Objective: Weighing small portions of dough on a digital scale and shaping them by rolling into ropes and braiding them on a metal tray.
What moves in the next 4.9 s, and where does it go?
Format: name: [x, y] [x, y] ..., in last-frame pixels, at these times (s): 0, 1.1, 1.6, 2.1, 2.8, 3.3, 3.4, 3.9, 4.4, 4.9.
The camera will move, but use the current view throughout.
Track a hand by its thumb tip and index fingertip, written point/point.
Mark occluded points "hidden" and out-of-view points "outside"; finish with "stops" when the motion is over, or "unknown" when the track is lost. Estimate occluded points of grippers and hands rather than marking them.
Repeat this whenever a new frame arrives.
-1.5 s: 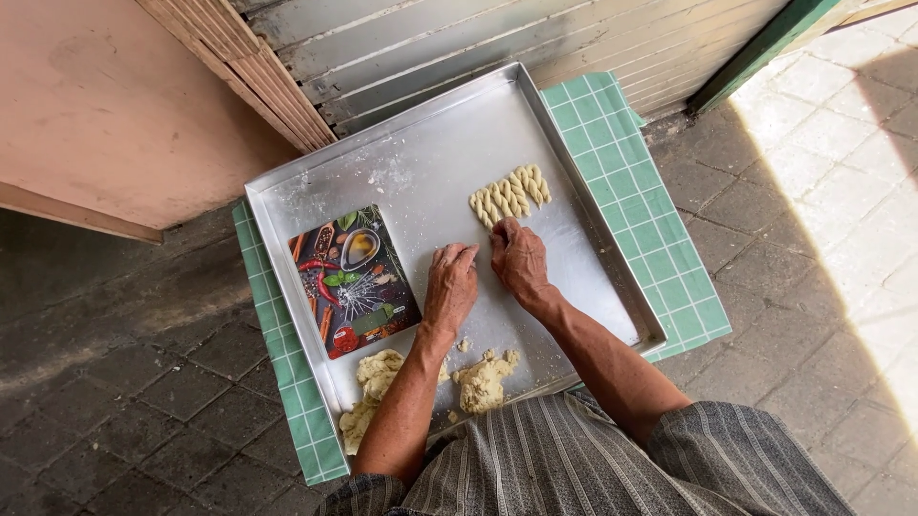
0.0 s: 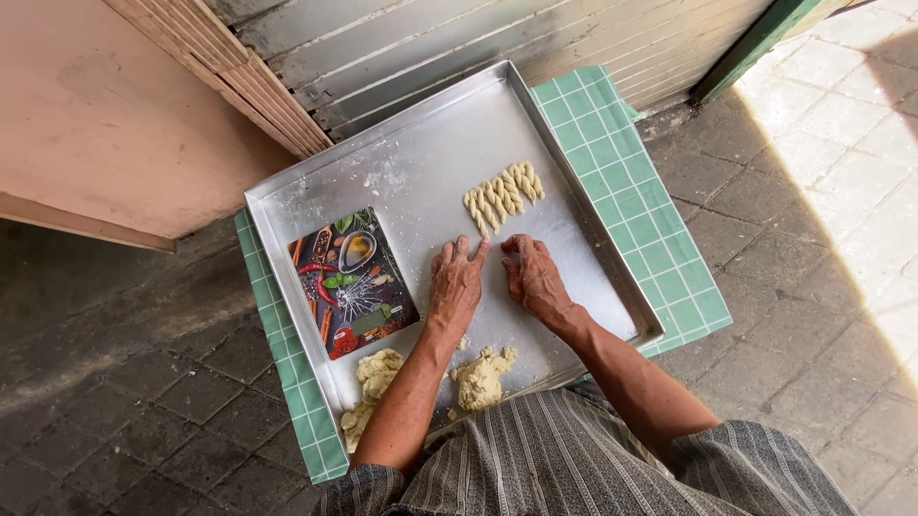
small dough portion: hidden hidden hidden hidden [479, 346] [498, 304] [494, 315] [427, 334] [455, 329] [469, 324]
large dough lump: [480, 380] [480, 380] [480, 380] [482, 382] [477, 374] [470, 362] [470, 362] [457, 361] [477, 358] [468, 358]
left hand: [470, 266]/[485, 245] [461, 276]/[470, 256] [491, 351]/[491, 332] [489, 379]/[481, 366] [483, 356]/[479, 353] [482, 347]/[475, 326] [480, 343]/[461, 307] [409, 338]/[427, 333] [464, 349]/[474, 329] [463, 332]/[468, 322]
right hand: [506, 261]/[507, 247] [515, 284]/[498, 270] [508, 358]/[497, 353] [494, 362]/[489, 357] [485, 335]/[475, 340] [497, 309]/[490, 298] [495, 321]/[493, 317] [468, 374]/[467, 352] [495, 353]/[481, 360] [468, 323]/[467, 312]

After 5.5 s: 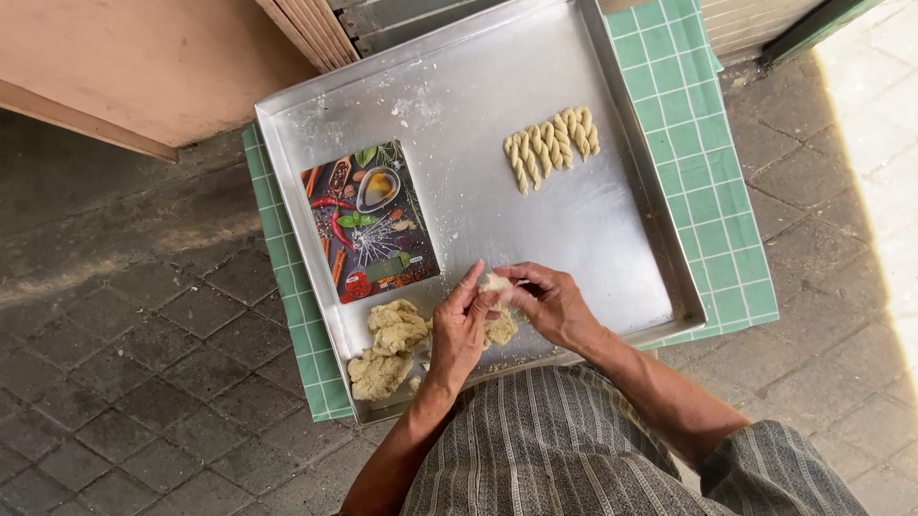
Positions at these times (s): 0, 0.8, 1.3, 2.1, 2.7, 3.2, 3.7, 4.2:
small dough portion: [495, 285] [426, 270] [364, 227] [364, 227] [364, 227] [392, 226] [486, 319] [488, 320]
left hand: [494, 295]/[486, 266] [418, 273]/[422, 267] [280, 256]/[296, 229] [271, 267]/[292, 231] [286, 262]/[304, 232] [389, 233]/[381, 235] [493, 326]/[490, 308] [480, 324]/[486, 306]
right hand: [494, 298]/[496, 280] [495, 268]/[489, 260] [500, 258]/[492, 249] [421, 306]/[411, 266] [486, 221]/[459, 235] [471, 225]/[459, 230] [499, 316]/[486, 307] [498, 328]/[485, 305]

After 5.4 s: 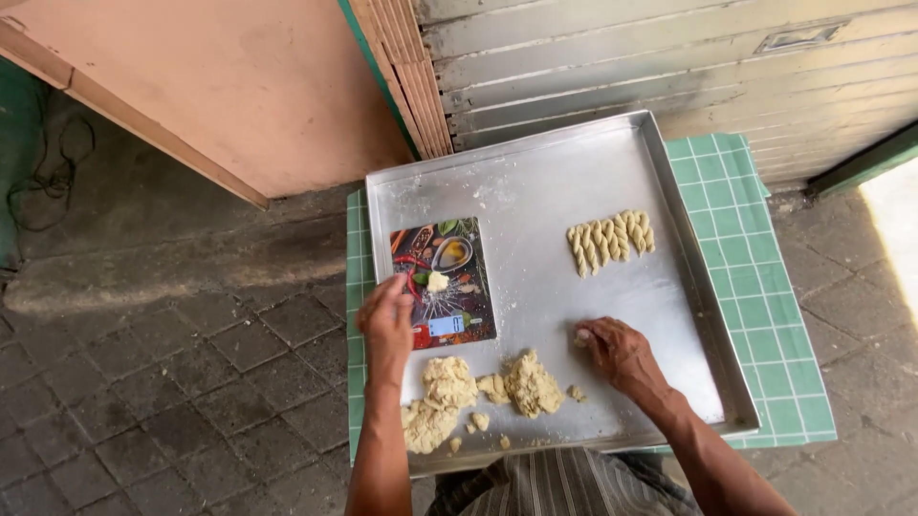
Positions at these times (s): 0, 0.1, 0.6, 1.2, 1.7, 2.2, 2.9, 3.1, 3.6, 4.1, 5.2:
small dough portion: [438, 281] [438, 281] [438, 281] [438, 281] [441, 292] [567, 357] [589, 362] [580, 359] [596, 362] [580, 356] [565, 341]
left hand: [408, 297]/[407, 279] [363, 308]/[375, 284] [347, 324]/[363, 293] [346, 323]/[362, 293] [435, 300]/[440, 287] [544, 364]/[550, 350] [565, 368]/[555, 357] [550, 366]/[550, 351] [563, 363]/[563, 356] [555, 356]/[558, 343] [547, 345]/[547, 332]
right hand: [580, 329]/[576, 330] [585, 324]/[582, 325] [589, 315]/[585, 316] [589, 312]/[587, 313] [593, 330]/[586, 319] [576, 355]/[567, 347] [615, 365]/[603, 344] [604, 363]/[605, 348] [632, 366]/[607, 350] [611, 344]/[594, 360] [570, 352]/[567, 353]

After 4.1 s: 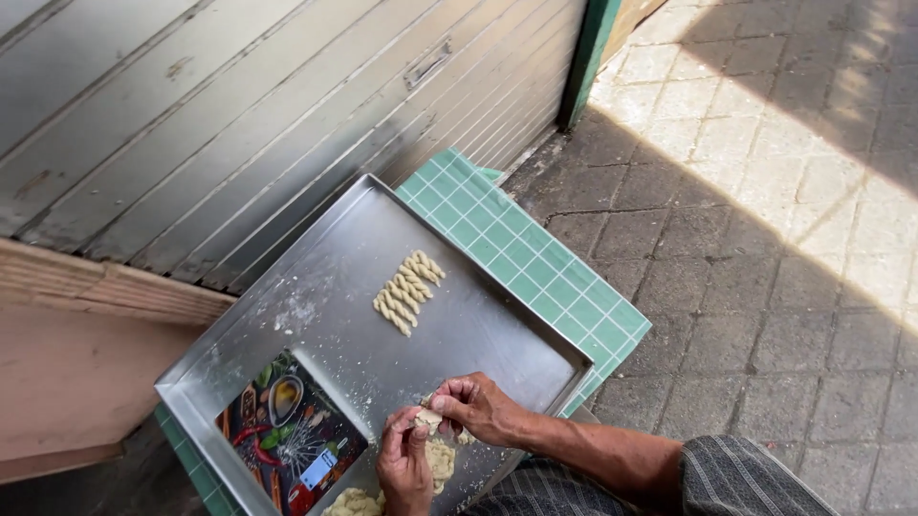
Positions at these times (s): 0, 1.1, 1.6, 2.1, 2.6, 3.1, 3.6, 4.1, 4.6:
small dough portion: [427, 420] [411, 414] [408, 414] [408, 421] [410, 418] [414, 416] [415, 413] [391, 421] [393, 423]
left hand: [418, 428]/[418, 412] [404, 425]/[404, 409] [404, 424]/[412, 411] [406, 432]/[413, 409] [407, 428]/[407, 421] [414, 428]/[408, 406] [410, 419]/[418, 407] [382, 424]/[389, 415] [388, 430]/[390, 416]
right hand: [431, 400]/[432, 420] [414, 425]/[412, 428] [415, 407]/[417, 409] [407, 412]/[409, 411] [413, 415]/[402, 411] [422, 413]/[414, 409] [428, 396]/[424, 404] [451, 409]/[449, 405] [526, 246]/[514, 233]

